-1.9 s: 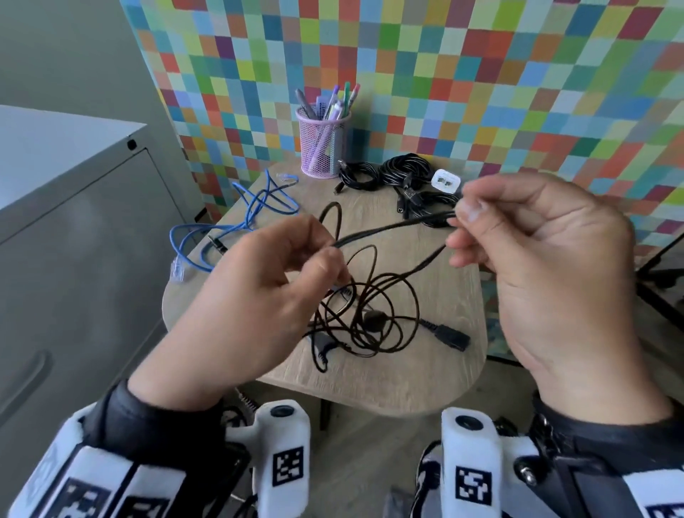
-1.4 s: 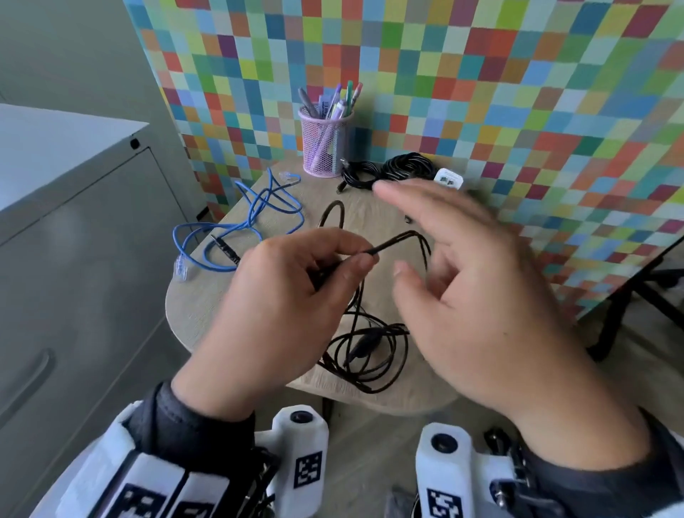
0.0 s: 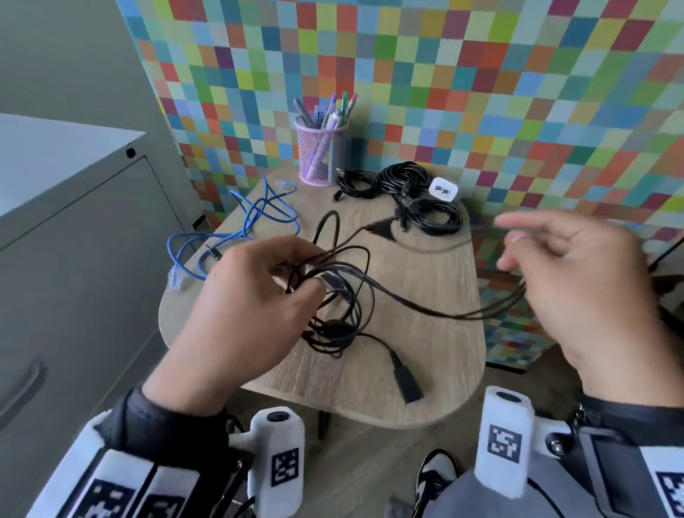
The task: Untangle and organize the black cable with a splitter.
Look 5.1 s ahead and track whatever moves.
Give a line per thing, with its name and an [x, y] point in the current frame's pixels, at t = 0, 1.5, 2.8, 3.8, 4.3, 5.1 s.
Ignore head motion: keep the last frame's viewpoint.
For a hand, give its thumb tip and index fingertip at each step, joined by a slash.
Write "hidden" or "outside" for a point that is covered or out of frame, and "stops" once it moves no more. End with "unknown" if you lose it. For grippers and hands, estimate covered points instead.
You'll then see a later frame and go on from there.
thin black splitter cable: [347, 294] [368, 309] [350, 319] [358, 296] [351, 303] [383, 339]
left hand: [319, 280]/[335, 273] [323, 286]/[330, 291] [331, 259]/[333, 272] [258, 205]/[260, 232] [269, 207]/[274, 230] [391, 292]/[403, 273]
right hand: [514, 231]/[498, 220] [488, 221]/[475, 231] [387, 299]/[386, 300] [434, 278]/[446, 302] [387, 269]/[369, 281] [460, 215]/[443, 221]

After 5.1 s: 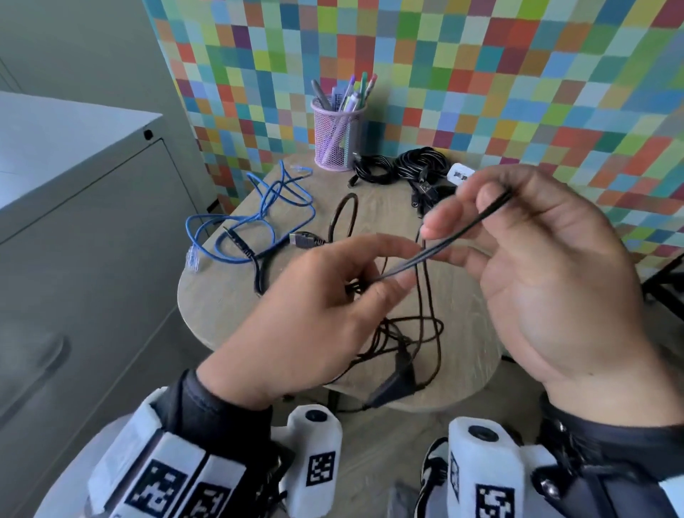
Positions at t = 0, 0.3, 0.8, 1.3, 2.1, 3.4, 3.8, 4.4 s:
thin black splitter cable: [404, 320] [374, 309] [378, 291] [378, 320] [368, 314] [367, 310] [359, 261] [434, 244]
left hand: [413, 273]/[425, 256] [381, 262]/[382, 268] [351, 231]/[332, 298] [395, 258]/[358, 294] [357, 224]/[340, 262] [299, 194]/[307, 211] [290, 189]/[294, 207] [297, 182]/[293, 236]
right hand: [488, 196]/[471, 201] [546, 196]/[561, 160] [578, 177]/[570, 141] [478, 209]/[450, 198] [447, 305]/[460, 313] [447, 229]/[443, 219] [377, 293]/[370, 253] [538, 190]/[519, 170]

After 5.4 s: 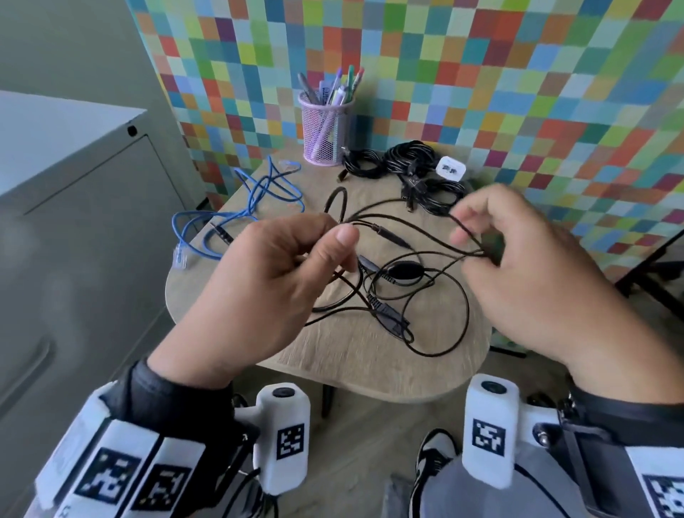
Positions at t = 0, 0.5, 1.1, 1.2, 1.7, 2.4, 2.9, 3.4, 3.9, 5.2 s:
thin black splitter cable: [403, 271] [401, 274] [381, 288] [381, 288] [405, 286] [364, 286] [373, 271] [382, 277] [381, 268] [450, 228]
left hand: [353, 226]/[346, 272] [355, 238]/[346, 277] [367, 252]/[373, 268] [370, 250]/[377, 266] [364, 232]/[362, 246] [194, 181]/[219, 154] [198, 180]/[194, 134] [370, 266]/[396, 248] [361, 259]/[380, 223] [395, 249]/[416, 261]
right hand: [469, 253]/[450, 224] [497, 170]/[468, 184] [409, 261]/[377, 197] [389, 263]/[365, 245] [518, 159]/[481, 176] [550, 210]/[504, 200] [535, 233]/[493, 221] [462, 225]/[453, 257] [432, 286]/[442, 305] [454, 267]/[447, 247]

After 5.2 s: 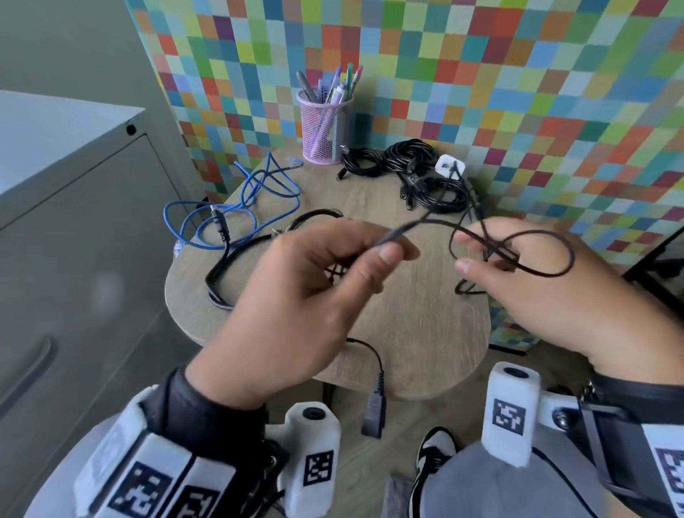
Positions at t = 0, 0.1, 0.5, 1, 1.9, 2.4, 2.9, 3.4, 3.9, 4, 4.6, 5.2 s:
thin black splitter cable: [449, 226] [449, 235] [440, 244] [398, 253] [454, 182] [411, 265] [412, 228] [386, 295] [378, 370] [381, 386] [335, 327] [392, 342]
thick black cable: [246, 251] [246, 251] [246, 251] [246, 251] [406, 453] [341, 390] [326, 443] [300, 450] [375, 266] [378, 267] [366, 269] [385, 257]
left hand: [394, 247]/[415, 259] [406, 257]/[426, 261] [406, 249]/[416, 262] [414, 256]/[399, 288] [422, 244]/[416, 271] [339, 214]/[362, 228] [356, 234]/[378, 253] [324, 259]/[345, 284] [324, 328]/[335, 354] [323, 332]/[340, 362] [269, 231]/[288, 248] [337, 271]/[364, 293]
right hand: [453, 265]/[446, 245] [447, 277]/[472, 174] [429, 171]/[461, 50] [417, 257]/[398, 289] [617, 157]/[574, 190] [454, 257]/[466, 252] [428, 260]/[428, 286] [329, 328]/[313, 339] [450, 237]/[429, 228] [446, 239]/[427, 227] [405, 252]/[384, 243] [414, 241]/[393, 208]

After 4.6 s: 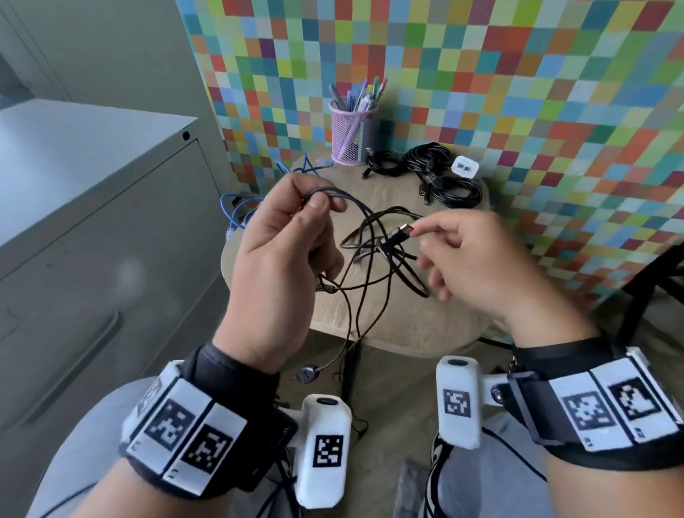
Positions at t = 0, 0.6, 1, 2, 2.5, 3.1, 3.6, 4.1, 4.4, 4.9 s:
thin black splitter cable: [369, 278] [412, 292] [436, 300] [413, 212] [386, 246] [355, 327] [383, 283] [371, 306] [361, 311] [367, 302]
thick black cable: [390, 246] [406, 234] [407, 229] [405, 248] stops
left hand: [321, 205]/[336, 216] [369, 238]/[391, 254] [394, 263]/[411, 276] [368, 231]/[356, 271] [352, 226]/[362, 261] [367, 237]/[374, 272] [361, 277]/[372, 276] [349, 232]/[362, 251] [348, 226]/[351, 257] [346, 257]/[337, 225]
right hand: [423, 235]/[405, 227] [430, 224]/[414, 195] [447, 234]/[417, 202] [483, 160]/[464, 173] [405, 263]/[400, 194] [400, 218]/[372, 225] [501, 165]/[475, 179] [424, 216]/[424, 226] [439, 210]/[437, 249] [435, 226]/[424, 252]

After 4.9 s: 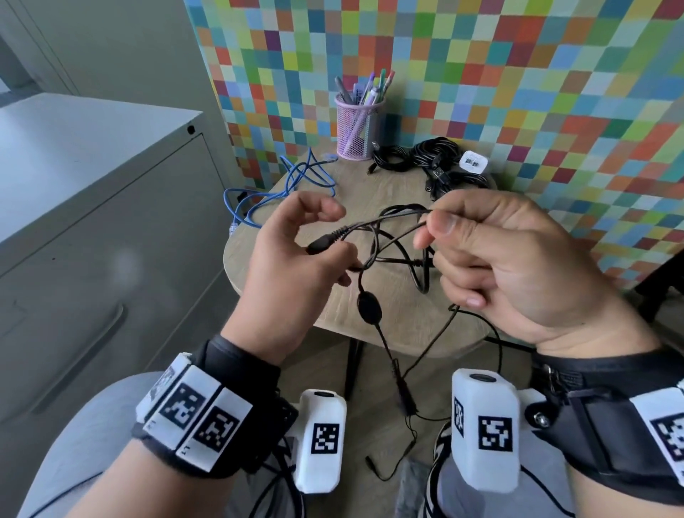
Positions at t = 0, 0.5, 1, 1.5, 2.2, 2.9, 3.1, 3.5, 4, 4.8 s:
thin black splitter cable: [369, 299] [344, 283] [443, 220] [348, 320] [372, 307] [365, 302] [397, 170] [412, 312] [416, 324] [403, 306]
left hand: [348, 253]/[340, 220] [332, 227]/[349, 225] [328, 231]/[345, 214] [373, 231]/[401, 235] [365, 215]/[380, 260] [367, 215]/[366, 264] [330, 193]/[309, 256] [317, 181]/[320, 223] [344, 202]/[316, 263] [362, 223]/[358, 256]
right hand: [440, 222]/[429, 249] [445, 205]/[441, 234] [469, 199]/[460, 220] [402, 240]/[388, 258] [380, 220]/[385, 244] [381, 237]/[366, 254] [547, 117]/[518, 155] [501, 207]/[474, 155] [474, 160]/[449, 201] [474, 206]/[426, 156]

